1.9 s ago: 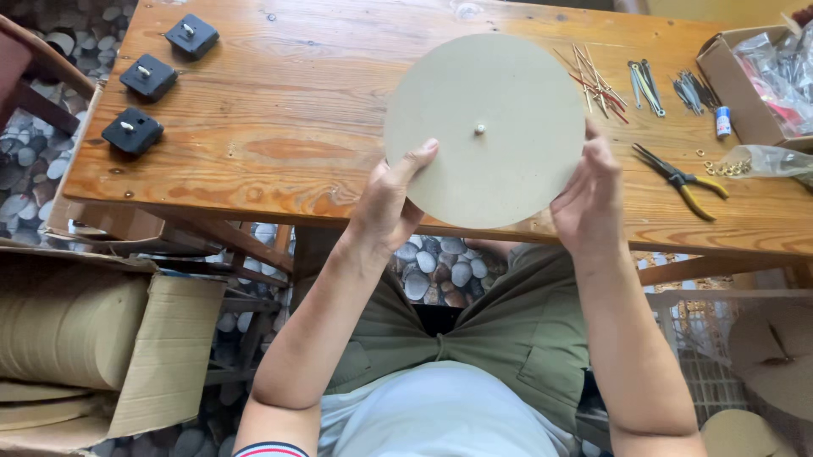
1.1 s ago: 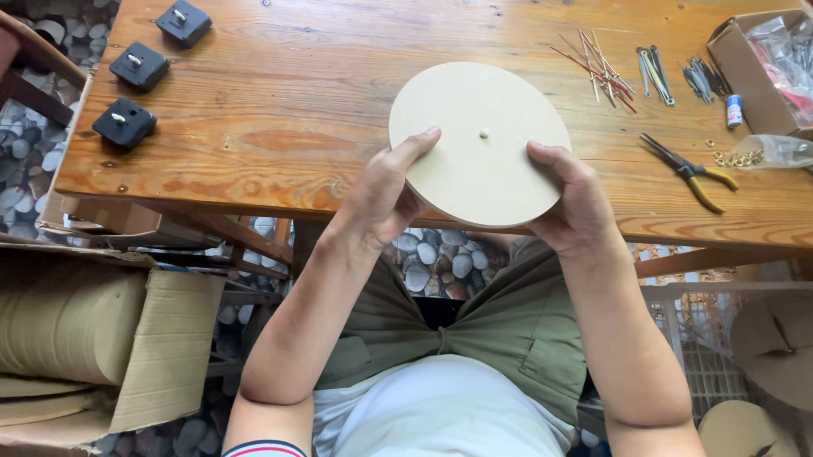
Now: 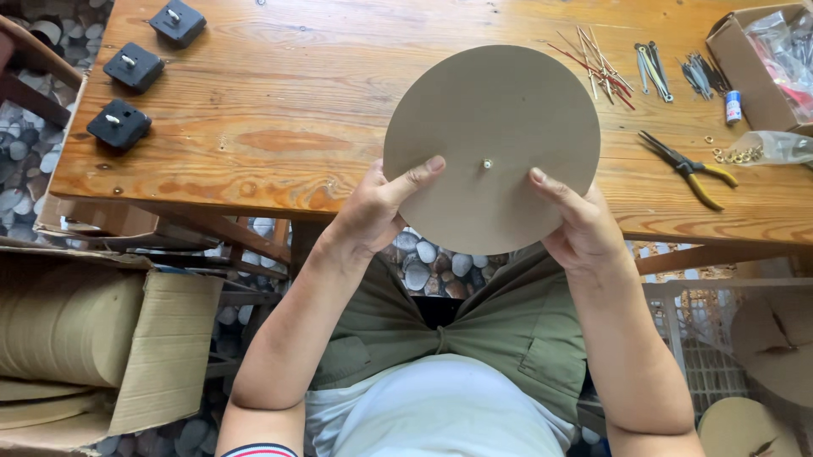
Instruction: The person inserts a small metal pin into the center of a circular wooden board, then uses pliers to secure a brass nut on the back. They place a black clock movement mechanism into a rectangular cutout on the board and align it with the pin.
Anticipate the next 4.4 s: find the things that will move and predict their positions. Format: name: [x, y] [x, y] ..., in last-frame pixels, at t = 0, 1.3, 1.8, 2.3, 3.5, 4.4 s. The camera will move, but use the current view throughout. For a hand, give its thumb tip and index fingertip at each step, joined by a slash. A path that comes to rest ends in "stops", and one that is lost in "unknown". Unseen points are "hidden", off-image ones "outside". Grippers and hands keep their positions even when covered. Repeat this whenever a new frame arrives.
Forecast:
round wooden board with clock movement: [492, 150] [519, 156] [527, 166] [521, 163] [515, 155] [489, 178]
small brass nut: [486, 165] hidden hidden hidden [518, 191] [492, 181]
left hand: [441, 153]/[450, 155] [483, 212]/[483, 165] [489, 221]/[491, 169] [487, 219]/[486, 171] [479, 215]/[472, 212] [443, 172]/[462, 170]
right hand: [535, 164]/[534, 146] [520, 186]/[523, 174] [520, 194]/[521, 192] [525, 185]/[521, 181] [532, 185]/[530, 183] [526, 202]/[502, 187]

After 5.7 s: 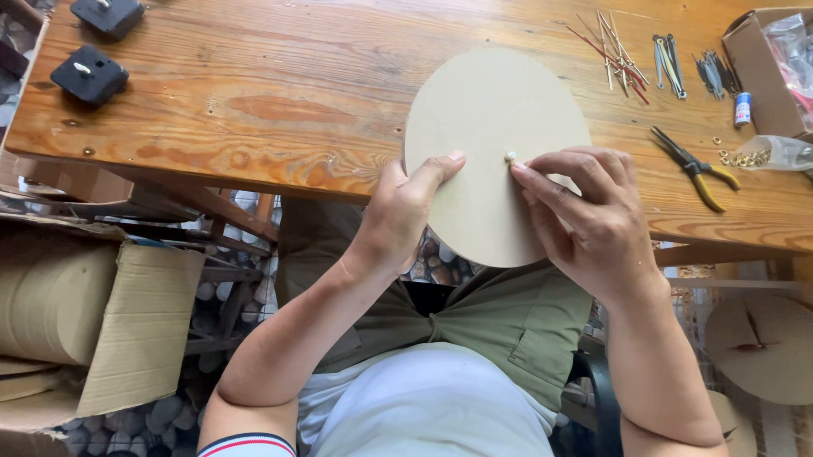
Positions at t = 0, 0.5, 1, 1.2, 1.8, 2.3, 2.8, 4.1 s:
round wooden board with clock movement: [498, 156] [496, 143] [494, 140] [495, 139] [495, 138] [496, 139] [486, 139] [482, 114]
small brass nut: [509, 160] [511, 152] [510, 151] [511, 149] [510, 149] [512, 151] [495, 142] [483, 109]
left hand: [458, 156]/[467, 158] [481, 177]/[489, 167] [485, 169]/[490, 165] [485, 169]/[490, 170] [482, 165]/[484, 172] [483, 168]/[485, 170] [467, 141]/[462, 156] [443, 92]/[410, 71]
right hand: [530, 184]/[515, 171] [520, 179]/[510, 162] [515, 176]/[503, 160] [514, 176]/[505, 159] [512, 176]/[501, 160] [515, 176]/[503, 161] [500, 173]/[490, 152] [545, 114]/[559, 85]

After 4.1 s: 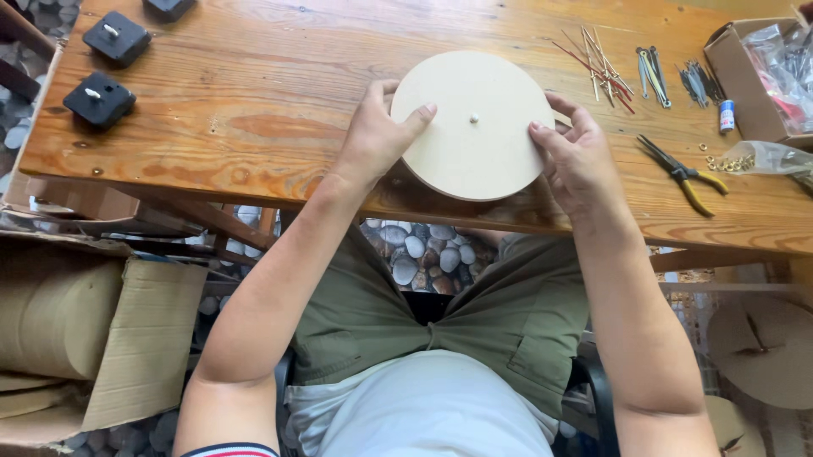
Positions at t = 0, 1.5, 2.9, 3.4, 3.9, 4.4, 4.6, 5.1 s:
left hand: [434, 106]/[403, 87] [462, 139]/[472, 120] [458, 131]/[474, 111] [456, 138]/[473, 113] [456, 137]/[474, 111] [459, 139]/[473, 118] stops
right hand: [533, 124]/[547, 96] [501, 132]/[486, 124] [507, 136]/[483, 121] stops

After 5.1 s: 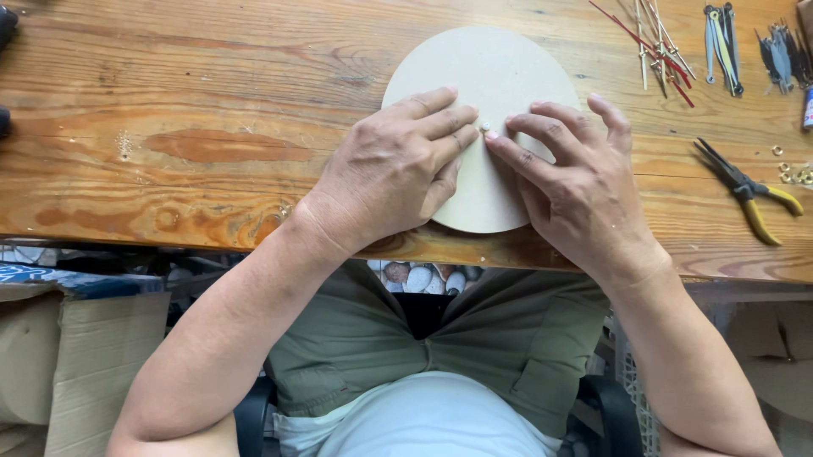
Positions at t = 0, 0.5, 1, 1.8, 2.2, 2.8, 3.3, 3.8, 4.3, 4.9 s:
left hand: [454, 158]/[476, 131] [454, 159]/[478, 128] [456, 158]/[481, 131] [461, 153]/[481, 131] [459, 153]/[481, 129] [457, 155]/[482, 130] [457, 160]/[482, 129] [459, 163]/[479, 130] [458, 165]/[475, 125] [466, 171]/[478, 125]

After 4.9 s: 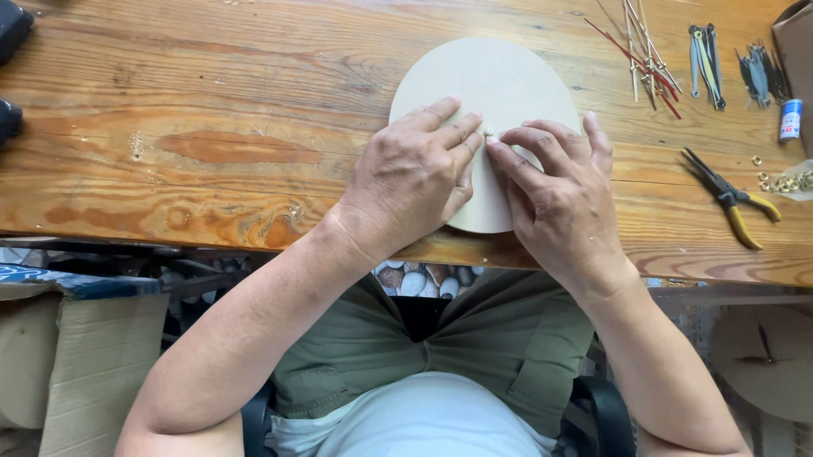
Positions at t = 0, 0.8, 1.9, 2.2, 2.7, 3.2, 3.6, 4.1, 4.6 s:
left hand: [469, 176]/[481, 133] [463, 164]/[482, 136] [474, 159]/[484, 138] [473, 158]/[484, 136] [473, 157]/[482, 138] [472, 157]/[481, 138] [474, 148]/[482, 135] [457, 156]/[482, 141] [462, 156]/[483, 138]
right hand: [507, 170]/[488, 148] [522, 178]/[491, 146] [538, 160]/[503, 142] [539, 153]/[494, 144] [533, 153]/[493, 144] [537, 155]/[492, 144] [528, 160]/[493, 146] [524, 160]/[492, 144] [537, 162]/[487, 146]

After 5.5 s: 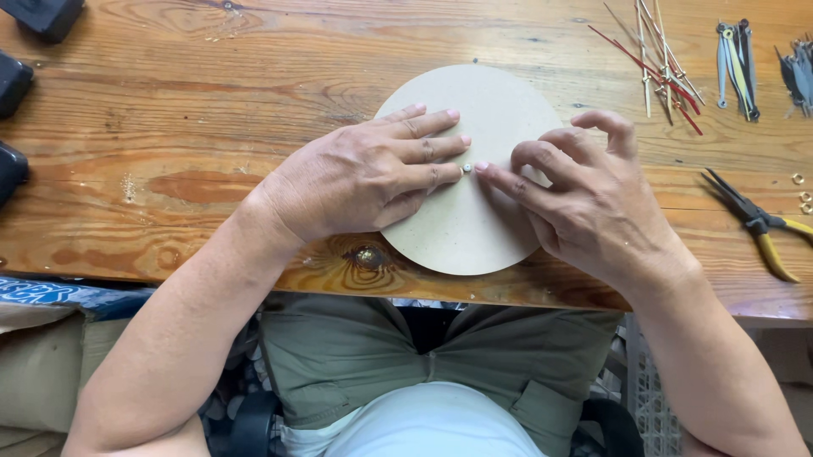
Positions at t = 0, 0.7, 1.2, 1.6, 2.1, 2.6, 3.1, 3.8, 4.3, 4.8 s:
left hand: [434, 186]/[462, 176] [445, 185]/[462, 173] [443, 186]/[460, 172] [430, 176]/[448, 171] [430, 194]/[457, 175] [431, 184]/[446, 177] [432, 188]/[453, 174] [412, 202]/[442, 179] [424, 205]/[450, 173] [432, 196]/[464, 169]
right hand: [520, 176]/[475, 169] [529, 182]/[475, 173] [531, 183]/[470, 178] [528, 182]/[470, 179] [519, 182]/[481, 174] [527, 182]/[469, 174] [496, 186]/[465, 174] [521, 193]/[472, 178] [522, 195]/[469, 175] [529, 205]/[470, 175]

